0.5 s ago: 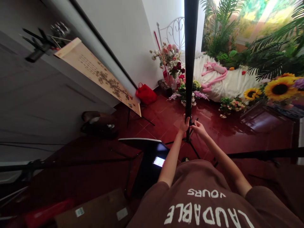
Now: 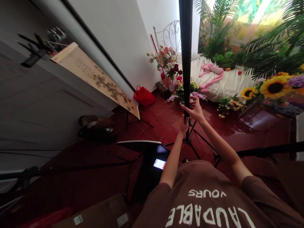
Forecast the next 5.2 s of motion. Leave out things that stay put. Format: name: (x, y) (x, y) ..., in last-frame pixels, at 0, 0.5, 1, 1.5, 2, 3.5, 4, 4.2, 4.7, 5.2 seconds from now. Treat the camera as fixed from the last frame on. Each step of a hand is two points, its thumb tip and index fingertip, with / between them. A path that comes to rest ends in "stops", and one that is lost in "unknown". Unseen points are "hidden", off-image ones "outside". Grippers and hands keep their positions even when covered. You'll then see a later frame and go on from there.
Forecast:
black telescopic light stand: (187, 94) (187, 94) (189, 89) (188, 92) (188, 94) (189, 96) (180, 100) stops
black telescopic light stand: (271, 151) (271, 151) (271, 151) (271, 151) (271, 151) (271, 151) (271, 151) (271, 151) outside outside
right hand: (182, 108)/(188, 100) (180, 110)/(184, 104) (178, 96)/(181, 90) (187, 120)/(191, 114) (190, 123)/(192, 122) (220, 138)/(223, 137) (252, 154)/(253, 154) (263, 158)/(268, 160) (280, 161)/(277, 157) (276, 162)/(277, 157)

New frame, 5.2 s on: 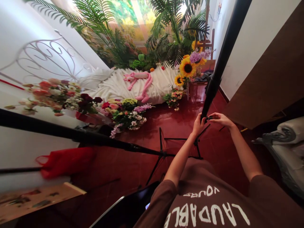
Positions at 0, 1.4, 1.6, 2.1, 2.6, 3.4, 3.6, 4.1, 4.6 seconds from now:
black telescopic light stand: (210, 95) (212, 90) (212, 89) (210, 94) (210, 95) (209, 94) (209, 95) (208, 96) (207, 105)
left hand: (205, 117)/(205, 114) (206, 117)/(205, 114) (205, 117)/(205, 114) (205, 118)/(202, 111) (205, 118)/(204, 114) (205, 118)/(204, 114) (205, 118)/(204, 114) (204, 121)/(202, 116) (144, 152)/(146, 153)
right hand: (210, 121)/(209, 117) (200, 90)/(203, 94) (201, 91)/(204, 94) (199, 110)/(200, 107) (210, 121)/(209, 117) (211, 117)/(211, 112) (211, 114)/(211, 109) (210, 113)/(208, 111) (208, 129)/(208, 127)

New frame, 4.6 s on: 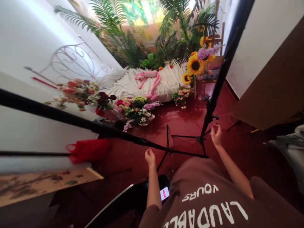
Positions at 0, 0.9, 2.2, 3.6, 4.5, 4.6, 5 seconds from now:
black telescopic light stand: (109, 131) (103, 126) (105, 123) (100, 126) (105, 125) stops
left hand: (151, 147)/(153, 148) (131, 140)/(137, 136) (132, 141)/(137, 138) (134, 140)/(137, 137) (130, 141)/(136, 137) stops
right hand: (213, 127)/(213, 125) (151, 139)/(151, 147) (114, 147)/(110, 128) (131, 149)/(127, 139) (143, 143)/(148, 140) unknown

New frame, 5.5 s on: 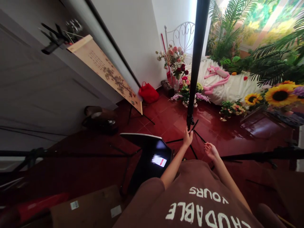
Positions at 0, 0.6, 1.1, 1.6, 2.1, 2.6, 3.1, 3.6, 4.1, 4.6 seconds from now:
black telescopic light stand: (275, 155) (275, 155) outside outside outside outside outside outside outside outside
left hand: (193, 130)/(190, 126) (241, 144)/(243, 139) (270, 157)/(271, 153) stops
right hand: (206, 143)/(209, 143) (254, 161)/(254, 161) (272, 168)/(269, 166) (275, 166)/(277, 165) (271, 166)/(277, 163) (280, 159)/(281, 165) (276, 164)/(278, 163) (276, 157)/(286, 152) (296, 140)/(298, 140) (295, 149)/outside

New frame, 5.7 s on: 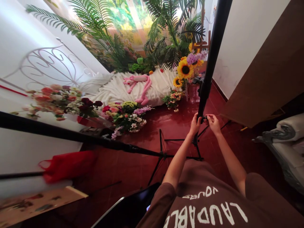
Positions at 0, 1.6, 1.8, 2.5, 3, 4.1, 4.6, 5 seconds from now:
black telescopic light stand: (96, 141) (96, 141) (96, 141) (84, 131) (84, 131) (80, 135) (79, 135) (90, 136)
black telescopic light stand: (205, 92) (195, 117) stops
left hand: (201, 117)/(200, 114) (151, 145)/(155, 145) unknown
right hand: (207, 116)/(207, 115) (198, 126)/(195, 126) (191, 127)/(188, 126) (142, 140)/(140, 148) (130, 148)/(136, 155) (132, 147)/(134, 156) (132, 153)/(138, 152) (134, 152)/(134, 153)

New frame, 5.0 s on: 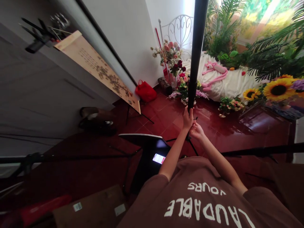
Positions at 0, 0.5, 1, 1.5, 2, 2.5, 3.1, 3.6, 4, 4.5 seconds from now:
black telescopic light stand: (273, 151) (273, 151) (273, 151) outside outside outside outside outside outside outside
left hand: (191, 108)/(193, 106) (201, 129)/(194, 123) (241, 142)/(240, 137) (275, 153)/(275, 146) (272, 152)/(271, 150) stops
right hand: (192, 122)/(194, 123) (218, 134)/(219, 135) (260, 160)/(259, 161) (278, 172)/(280, 167) (279, 161)/(277, 159) (276, 160)/(278, 160) (273, 160)/(278, 161) (271, 158)/(275, 161) (279, 158)/(281, 156) (283, 152)/(297, 150)

